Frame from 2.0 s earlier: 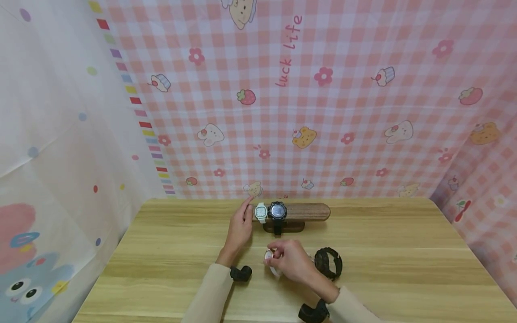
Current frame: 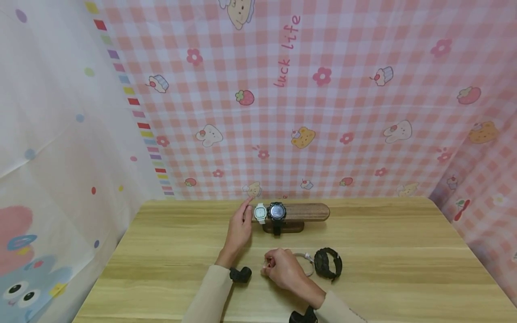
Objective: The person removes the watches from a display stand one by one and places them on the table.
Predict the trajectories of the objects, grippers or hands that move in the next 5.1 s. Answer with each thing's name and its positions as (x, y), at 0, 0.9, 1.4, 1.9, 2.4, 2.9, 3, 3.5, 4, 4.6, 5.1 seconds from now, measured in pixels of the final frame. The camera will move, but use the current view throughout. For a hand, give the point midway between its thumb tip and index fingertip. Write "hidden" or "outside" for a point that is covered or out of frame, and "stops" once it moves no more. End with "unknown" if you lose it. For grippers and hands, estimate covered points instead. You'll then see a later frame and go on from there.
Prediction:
left hand: (252, 199) (252, 199) (251, 200) (251, 200) (252, 199) (249, 199) (248, 198) (256, 202) (263, 207) stops
right hand: (263, 265) (275, 229) (301, 205) (309, 201) stops

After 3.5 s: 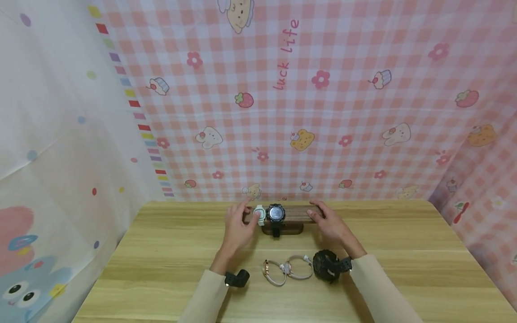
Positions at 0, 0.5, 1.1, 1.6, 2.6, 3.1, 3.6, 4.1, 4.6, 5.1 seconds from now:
mint green digital watch: (259, 214) (259, 214) (259, 215) (256, 215) (246, 214) (244, 214) (239, 215) (236, 217) (235, 228) (239, 241)
left hand: (255, 203) (262, 208) (263, 210) (261, 211) (250, 211) (248, 211) (244, 211) (241, 213) (240, 224) (244, 236)

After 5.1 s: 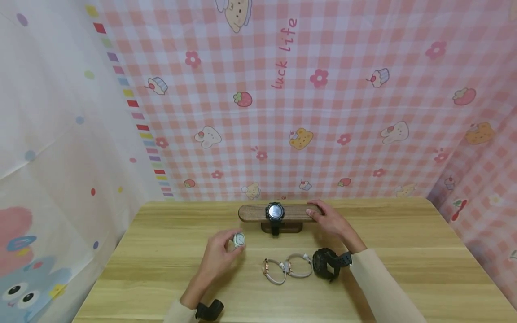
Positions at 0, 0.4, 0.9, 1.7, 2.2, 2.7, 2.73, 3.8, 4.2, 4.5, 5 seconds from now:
mint green digital watch: (238, 240) (240, 251) (246, 258) (250, 263) (250, 264) (250, 264) (250, 264) (241, 265) stops
left hand: (243, 235) (246, 245) (252, 253) (255, 259) (256, 260) (255, 258) (255, 257) (261, 216) (265, 207) (269, 204) (275, 206)

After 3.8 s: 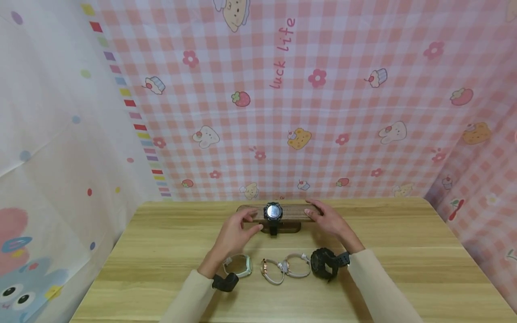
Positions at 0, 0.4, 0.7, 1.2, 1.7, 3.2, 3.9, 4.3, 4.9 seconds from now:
black round-faced sports watch: (273, 213) (273, 213) (273, 213) (273, 212) (270, 213) (247, 213) (238, 213) (232, 215) (218, 220)
left hand: (259, 216) (263, 207) (267, 204) (273, 206) (272, 209) (250, 209) (240, 208) (235, 211) (224, 215)

